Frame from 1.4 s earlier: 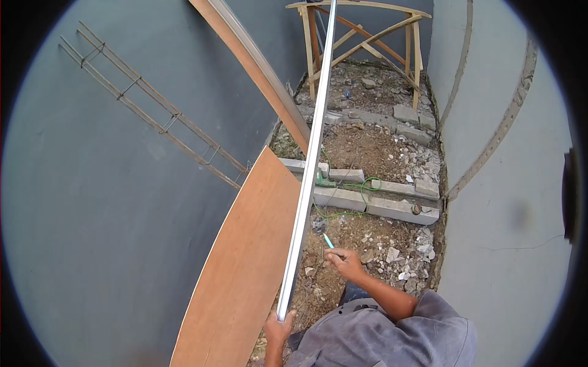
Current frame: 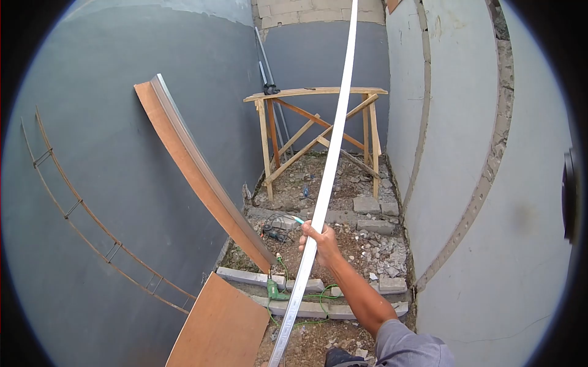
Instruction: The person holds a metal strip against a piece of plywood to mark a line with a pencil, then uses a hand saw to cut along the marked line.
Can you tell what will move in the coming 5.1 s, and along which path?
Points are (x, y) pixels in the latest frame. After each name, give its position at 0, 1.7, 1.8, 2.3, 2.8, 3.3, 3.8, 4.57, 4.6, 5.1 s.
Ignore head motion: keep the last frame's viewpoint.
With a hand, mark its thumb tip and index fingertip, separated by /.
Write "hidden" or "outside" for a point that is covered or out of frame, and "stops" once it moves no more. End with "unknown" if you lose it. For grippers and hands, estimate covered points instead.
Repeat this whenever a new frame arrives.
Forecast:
long silver metal strip: hidden hidden (384, 170) (382, 247) (421, 291) (445, 268) (442, 247) (436, 223) stops
teal pencil: hidden hidden hidden hidden hidden hidden hidden (392, 297) (386, 297) (401, 223)

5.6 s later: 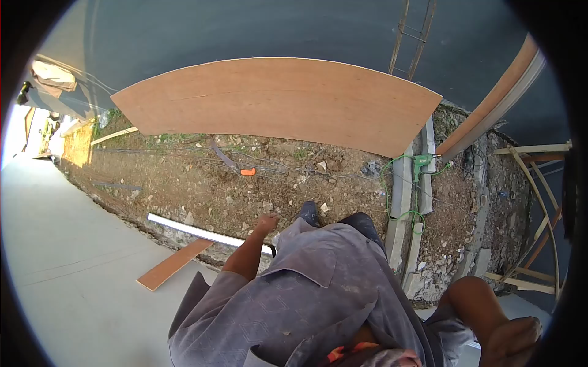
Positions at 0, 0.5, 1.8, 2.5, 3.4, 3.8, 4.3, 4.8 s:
curved hand saw with orange handle: (228, 162) (228, 162) (228, 162) (228, 162) (228, 162) (226, 160) (249, 245) (280, 223)

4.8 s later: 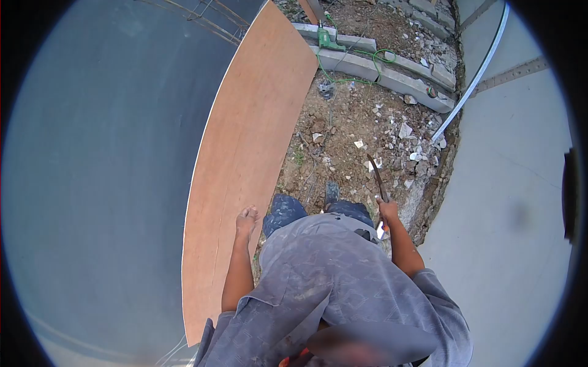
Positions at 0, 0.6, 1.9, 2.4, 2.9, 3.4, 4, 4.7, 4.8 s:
curved hand saw with orange handle: (380, 186) (395, 133) (317, 72) (405, 58) (416, 63) (320, 127) (341, 103) (396, 73) (385, 106)
large plywood sheet: (237, 170) (237, 170) (255, 99) (257, 96) (253, 96) (254, 100) (259, 94) (260, 96) (262, 99)
crumpled gray plastic bag: (326, 89) (326, 89) (324, 87) (384, 72) (404, 70) (407, 72) stops
left hand: (255, 209)/(254, 208) (249, 125)/(243, 118) (233, 78)/(224, 81) (236, 77)/(226, 80) (235, 77)/(225, 79) (233, 79)/(221, 81) (238, 76)/(228, 78) (240, 76)/(232, 79) (240, 81)/(233, 84)
right hand: (377, 199)/(381, 206) (363, 154)/(369, 159) (331, 88)/(331, 85) (389, 71)/(391, 72) (399, 77)/(402, 78) (317, 137)/(323, 137) (336, 118)/(338, 116) (380, 90)/(385, 91) (376, 123)/(382, 124)

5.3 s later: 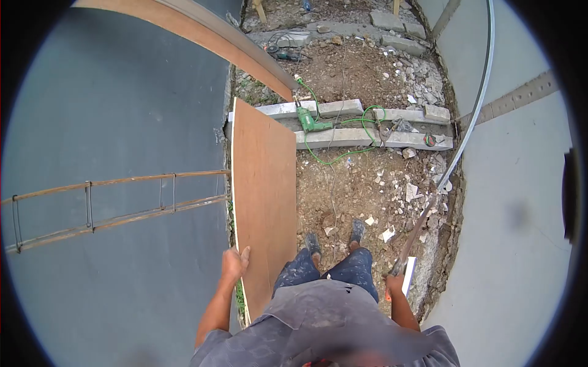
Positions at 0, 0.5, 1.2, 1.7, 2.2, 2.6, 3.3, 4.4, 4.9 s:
curved hand saw with orange handle: (408, 246) (397, 242) (405, 254) (412, 248) (388, 139) (270, 139) (204, 151) (217, 121) (213, 119)
large plywood sheet: (266, 220) (267, 182) (260, 176) (264, 177) (255, 200) stops
narrow plywood plank with metal edge: (198, 28) (198, 28) (198, 28) (198, 28) (198, 28) (198, 28) (198, 28) outside outside
left hand: (249, 249)/(242, 254) (237, 165)/(231, 166) (232, 164)/(226, 162) (237, 171)/(227, 164) (302, 186)/(289, 181) (332, 126)/(328, 123) (244, 121)/(248, 124) (261, 96)/(265, 100) unknown
right hand: (385, 277)/(389, 277) (376, 277)/(383, 275) (376, 288)/(381, 286) (387, 282)/(391, 281) (405, 183)/(407, 168) (334, 153)/(328, 139) outside outside unknown

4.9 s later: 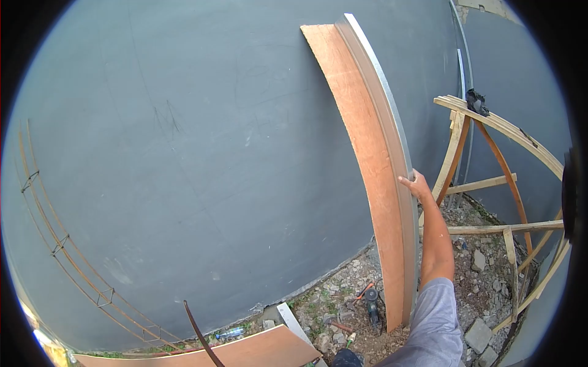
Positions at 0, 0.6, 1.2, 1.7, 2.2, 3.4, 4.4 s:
curved hand saw with orange handle: (209, 355) (208, 351) outside hidden outside (290, 355) (292, 356)
large plywood sheet: (225, 358) (225, 358) (225, 358) (225, 358) (225, 358) (223, 332) (225, 330)
narrow plywood plank with metal edge: (399, 228) (372, 288) stops

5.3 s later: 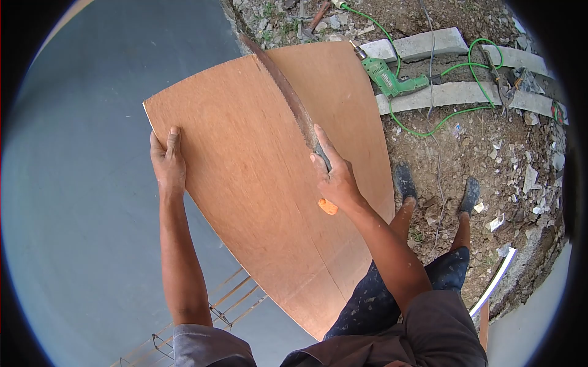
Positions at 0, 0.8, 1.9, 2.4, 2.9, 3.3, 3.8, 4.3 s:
curved hand saw with orange handle: (301, 117) (290, 105) (269, 79) (291, 116) (304, 132) (315, 146) (304, 130) (320, 156)
right hand: (316, 154)/(322, 123) (300, 132)/(304, 102) (288, 116)/(289, 87) (299, 139)/(303, 107) (313, 159)/(316, 127) (324, 174)/(326, 144) (317, 159)/(319, 130) (339, 203)/(345, 175)

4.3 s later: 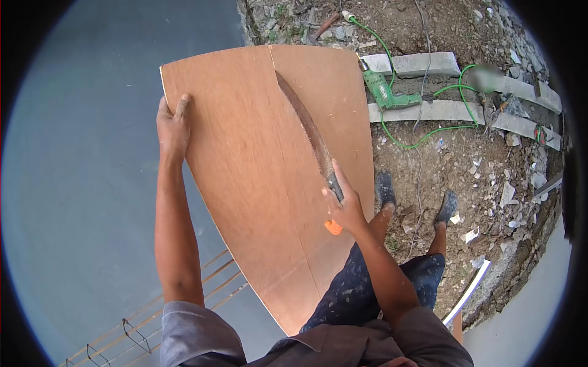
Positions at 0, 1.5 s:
curved hand saw with orange handle: (317, 145) (316, 160)
large plywood sheet: (276, 183) (286, 203)
left hand: (187, 93)/(184, 94) (222, 186)/(218, 188)
right hand: (331, 191)/(339, 165) (321, 197)/(330, 176)

